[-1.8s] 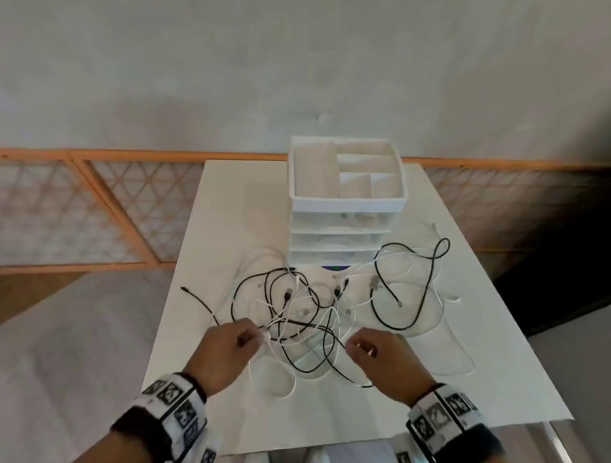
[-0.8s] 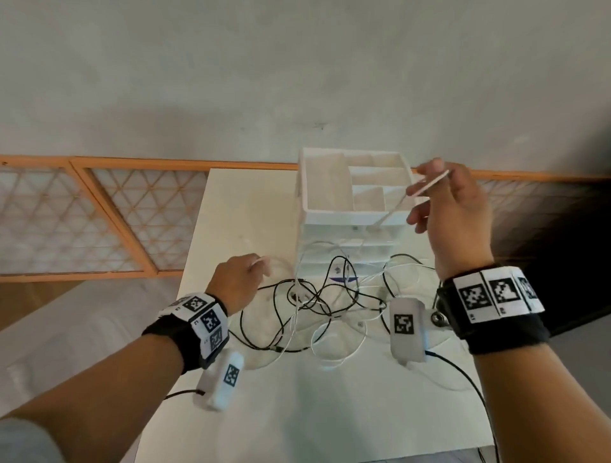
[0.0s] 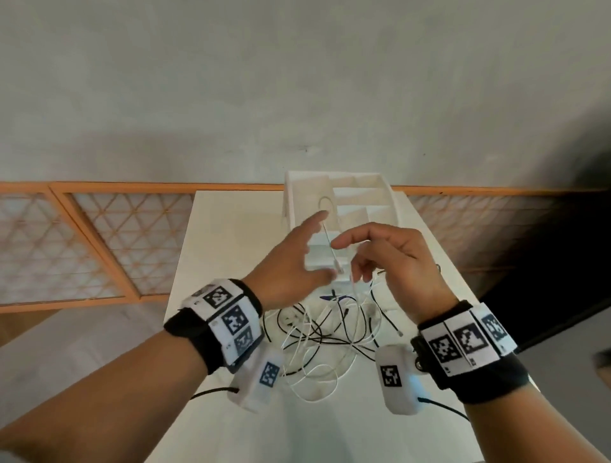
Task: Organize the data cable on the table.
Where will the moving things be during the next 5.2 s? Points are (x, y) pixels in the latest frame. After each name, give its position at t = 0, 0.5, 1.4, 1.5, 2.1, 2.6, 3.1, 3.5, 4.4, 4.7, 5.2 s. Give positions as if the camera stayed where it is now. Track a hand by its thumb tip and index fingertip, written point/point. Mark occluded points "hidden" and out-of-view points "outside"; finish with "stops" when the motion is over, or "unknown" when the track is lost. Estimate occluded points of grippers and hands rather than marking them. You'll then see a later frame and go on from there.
bunch of black and white data cables: (325, 320) (339, 312) (326, 328) (325, 325) (320, 318) (332, 312) (329, 317) (332, 321) (322, 320) (327, 337) (321, 319)
left hand: (333, 271)/(333, 218) (333, 240)/(326, 234) (265, 277)/(275, 291) (263, 282)/(273, 292) (298, 240)/(305, 252) (295, 238)/(300, 255) (267, 240)/(262, 260) (235, 240)/(249, 251) (267, 276)/(276, 292) (311, 214)/(324, 223) (273, 286)/(275, 308)
right hand: (361, 244)/(340, 245) (370, 230)/(365, 200) (426, 300)/(413, 258) (410, 325)/(396, 296) (331, 262)/(328, 274) (381, 226)/(387, 237) (393, 227)/(387, 251) (409, 204)/(396, 231) (453, 184)/(437, 203) (312, 282)/(337, 311) (436, 183)/(428, 199)

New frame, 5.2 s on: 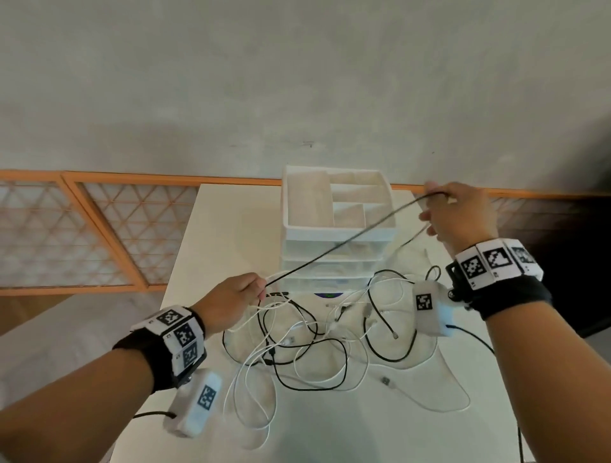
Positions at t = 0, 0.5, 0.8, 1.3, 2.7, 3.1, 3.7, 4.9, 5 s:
bunch of black and white data cables: (305, 315) (301, 309) (305, 317) (304, 315) (307, 325) (321, 307) (316, 293) (306, 286) (306, 284)
left hand: (260, 280)/(261, 302) (252, 260)/(262, 269) (295, 256)/(305, 266) (266, 264)/(272, 283) (269, 291)/(256, 306) (309, 259)/(320, 277) (264, 224)/(265, 252) (252, 243)/(243, 260) (271, 242)/(259, 259)
right hand: (430, 181)/(422, 197) (405, 265)/(405, 231) (313, 271)/(309, 255) (366, 257)/(371, 264) (325, 394)/(323, 378) (326, 283)/(320, 281) (349, 270)/(360, 280) (396, 297)/(392, 269) (377, 286)/(376, 258)

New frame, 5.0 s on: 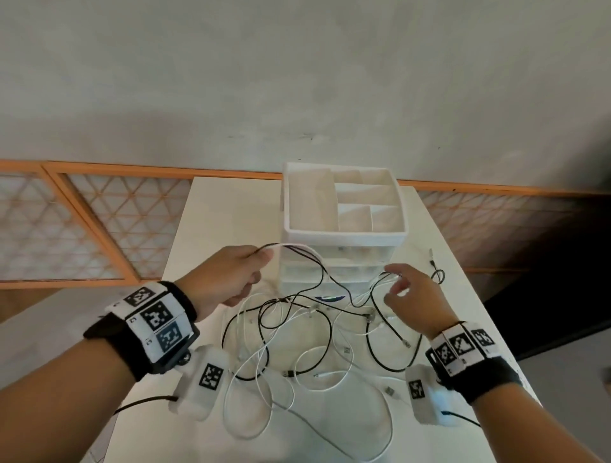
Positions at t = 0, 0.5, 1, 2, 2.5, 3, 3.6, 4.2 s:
bunch of black and white data cables: (310, 298) (301, 325) (303, 352) (328, 301) (321, 292) (331, 290) (326, 305) (336, 297)
left hand: (271, 250)/(258, 269) (249, 352)/(245, 366) (277, 373)/(276, 373) (306, 265)/(289, 300) (264, 212)/(241, 237) (273, 261)/(262, 286) (333, 286)/(308, 298) (282, 269)/(273, 295)
right hand: (384, 295)/(383, 264) (353, 305)/(353, 280) (327, 341)/(323, 343) (402, 220)/(410, 238) (409, 254)/(400, 283) (417, 197)/(416, 207) (337, 288)/(336, 251) (354, 338)/(367, 362)

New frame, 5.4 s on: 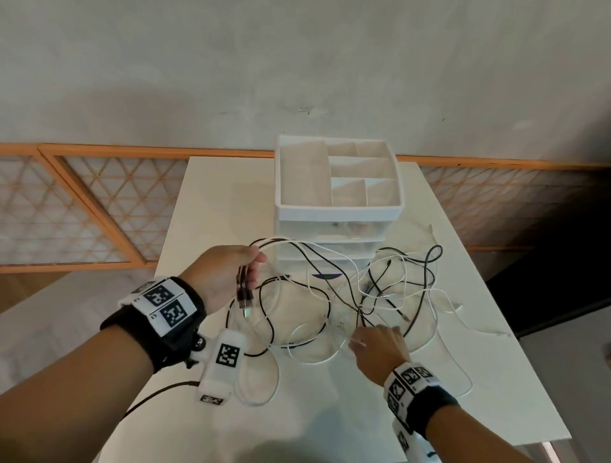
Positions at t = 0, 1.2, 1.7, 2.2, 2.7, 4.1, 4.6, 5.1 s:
bunch of black and white data cables: (320, 282) (309, 243) (301, 246) (294, 251) (316, 245) (314, 242) (334, 171) (350, 212)
left hand: (255, 250)/(264, 261) (230, 130)/(239, 156) (251, 187)/(249, 214) (249, 175)/(257, 199) (292, 199)/(292, 230) (303, 190)/(297, 224) (274, 209)/(264, 219) (288, 249)/(279, 269)
right hand: (352, 337)/(351, 339) (399, 197)/(399, 214) (478, 132)/(449, 172) (416, 252)/(437, 217) (349, 179)/(361, 187) (308, 249)/(319, 216) (387, 162)/(378, 193) (436, 173)/(417, 179)

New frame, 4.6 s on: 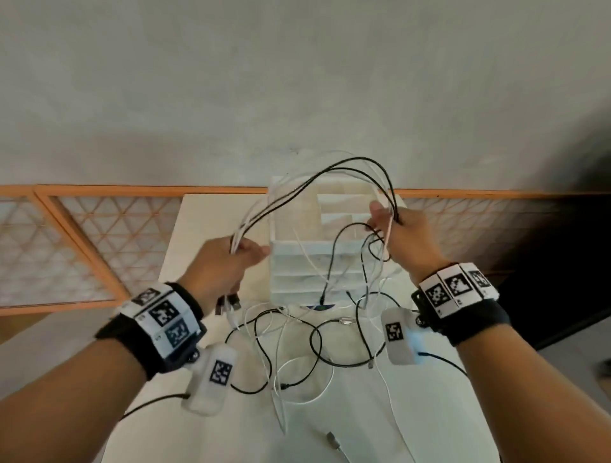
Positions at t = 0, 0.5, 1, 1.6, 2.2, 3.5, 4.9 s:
bunch of black and white data cables: (325, 210) (341, 246) (327, 212) (334, 208) (351, 241) (366, 200) (360, 262)
left hand: (270, 246)/(261, 255) (284, 282)/(275, 303) (244, 257)/(241, 271) (275, 238)/(288, 243) (326, 308)/(306, 323) (305, 231)/(302, 263) (370, 257)/(357, 274)
right hand: (371, 201)/(365, 228) (415, 209)/(399, 215) (384, 216)/(395, 241) (400, 214)/(400, 248) (408, 184)/(411, 214) (477, 187)/(470, 181) (347, 276)/(347, 267)

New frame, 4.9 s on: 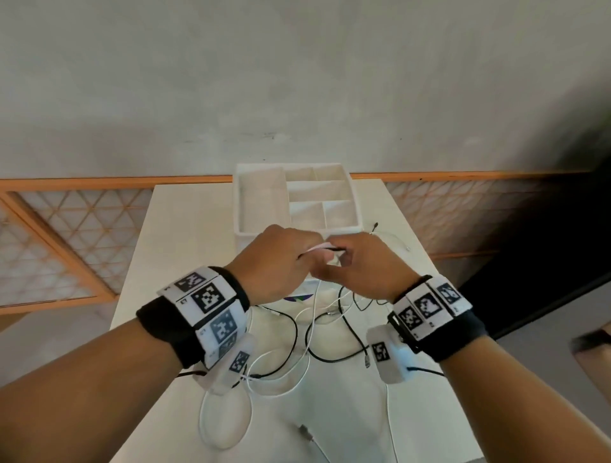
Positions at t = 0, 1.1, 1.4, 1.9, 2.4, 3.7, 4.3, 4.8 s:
bunch of black and white data cables: (323, 253) (281, 258) (275, 264) (276, 271) (289, 245) (283, 248) (276, 252) (276, 263)
left hand: (332, 248)/(317, 267) (264, 254)/(259, 274) (226, 267)/(226, 284) (225, 282)/(227, 297) (200, 223)/(206, 239) (242, 231)/(263, 245) (221, 238)/(226, 263) (261, 235)/(269, 253)
right hand: (310, 268)/(312, 259) (301, 222)/(302, 214) (371, 150)/(380, 161) (429, 61)/(411, 123) (392, 221)/(390, 250) (258, 302)/(258, 312) (307, 238)/(300, 246) (291, 249)/(289, 253)

